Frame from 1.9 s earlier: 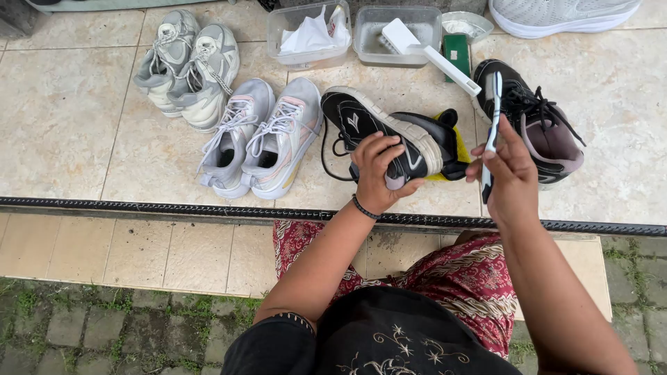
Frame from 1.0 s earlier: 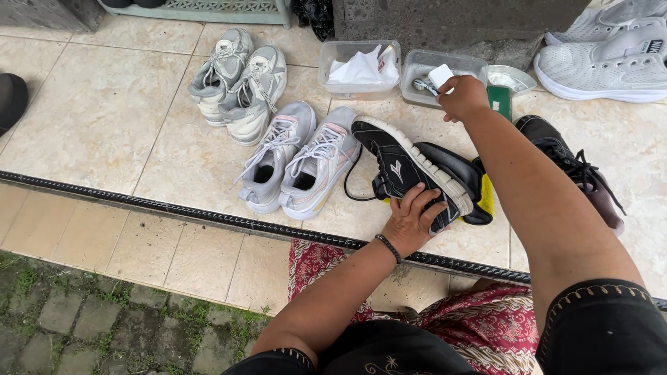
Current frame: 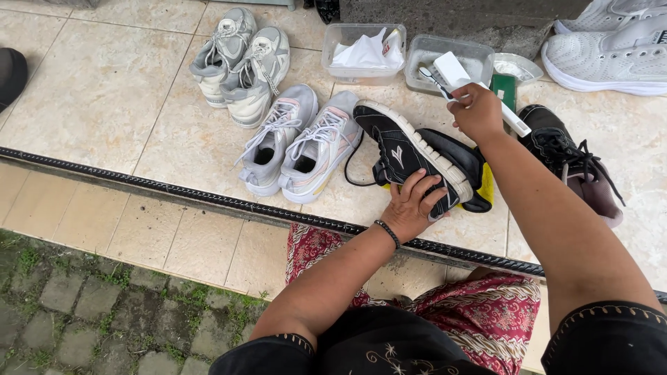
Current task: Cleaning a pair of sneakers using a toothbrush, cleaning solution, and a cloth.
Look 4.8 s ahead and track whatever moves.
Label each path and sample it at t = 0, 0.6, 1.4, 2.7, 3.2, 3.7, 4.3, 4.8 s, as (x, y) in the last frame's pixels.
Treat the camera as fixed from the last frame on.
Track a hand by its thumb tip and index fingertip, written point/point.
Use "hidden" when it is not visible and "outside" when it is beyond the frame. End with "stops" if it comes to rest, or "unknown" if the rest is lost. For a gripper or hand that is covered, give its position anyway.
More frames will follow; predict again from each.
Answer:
black sneaker with white sole: (412, 156) (413, 152) (455, 134) (439, 130) (451, 136) (445, 134) (446, 137) (427, 129)
white and blue toothbrush: (447, 95) (507, 166) (498, 200) (481, 189) (491, 175) (483, 172) (483, 184) (467, 194)
left hand: (449, 209)/(447, 189) (442, 201)/(451, 181) (474, 154)/(438, 104) (453, 134)/(426, 101) (466, 144)/(437, 109) (455, 143)/(429, 111) (458, 148)/(432, 115) (434, 129)/(407, 102)
right hand: (455, 107)/(453, 99) (505, 186)/(505, 170) (500, 221)/(506, 194) (483, 210)/(487, 185) (491, 196)/(498, 170) (484, 194)/(491, 168) (484, 207)/(490, 180) (470, 218)/(475, 192)

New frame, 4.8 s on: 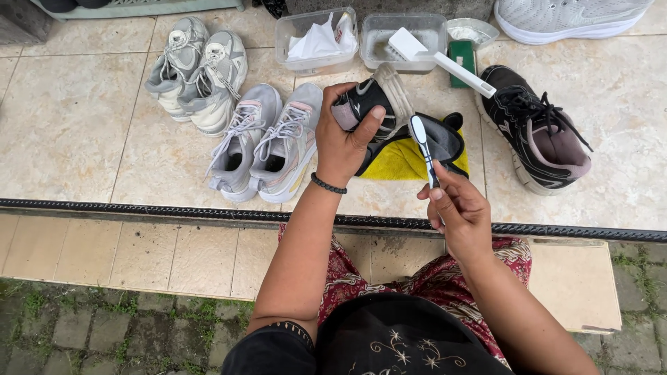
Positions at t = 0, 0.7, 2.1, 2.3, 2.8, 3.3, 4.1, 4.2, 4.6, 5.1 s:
black sneaker with white sole: (375, 108) (376, 108) (395, 136) (384, 133) (382, 130) (380, 127) (374, 134) stops
white and blue toothbrush: (429, 167) (427, 162) (457, 189) (451, 188) (441, 180) (441, 182) (428, 176) stops
left hand: (380, 107)/(353, 84) (385, 108)/(356, 86) (433, 188)/(429, 160) (422, 183)/(417, 155) (426, 189)/(411, 164) (413, 182)/(405, 157) (405, 190)/(402, 152) (403, 190)/(401, 152) (396, 191)/(402, 154) (396, 190)/(400, 155)
right hand: (436, 190)/(436, 163) (432, 182)/(433, 158) (465, 207)/(462, 183) (460, 205)/(457, 182) (448, 195)/(444, 174) (448, 198)/(443, 177) (432, 192)/(431, 172) (430, 190)/(430, 169) (436, 195)/(436, 174) (432, 195)/(431, 174)

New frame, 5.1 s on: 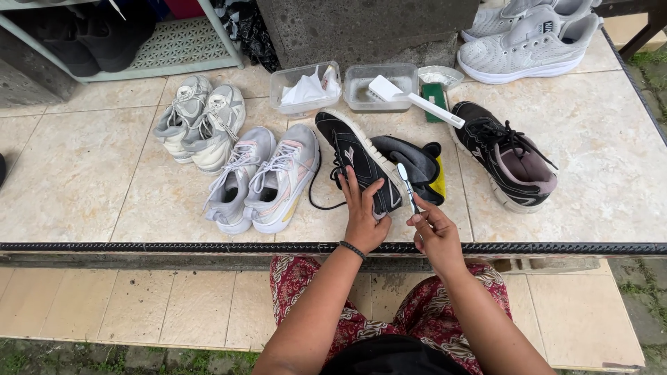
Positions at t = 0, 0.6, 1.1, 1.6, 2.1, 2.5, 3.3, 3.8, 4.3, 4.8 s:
white and blue toothbrush: (412, 200) (412, 212) stops

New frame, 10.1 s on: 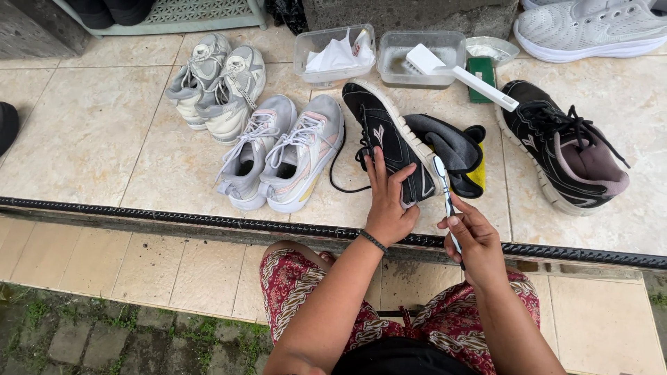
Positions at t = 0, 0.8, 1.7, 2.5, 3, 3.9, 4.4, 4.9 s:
white and blue toothbrush: (448, 206) (451, 215) (447, 208) (439, 192) (439, 191) (446, 202) stops
left hand: (412, 203)/(415, 164) (413, 203)/(414, 166) (425, 196)/(412, 166) (426, 196)/(411, 166) (425, 196)/(412, 166) (425, 196)/(411, 166) (426, 195)/(411, 166) (423, 194)/(403, 156)
right hand: (453, 217)/(451, 196) (457, 229)/(455, 205) (452, 222)/(450, 194) (444, 205)/(442, 180) (444, 205)/(442, 180) (451, 215)/(449, 190) stops

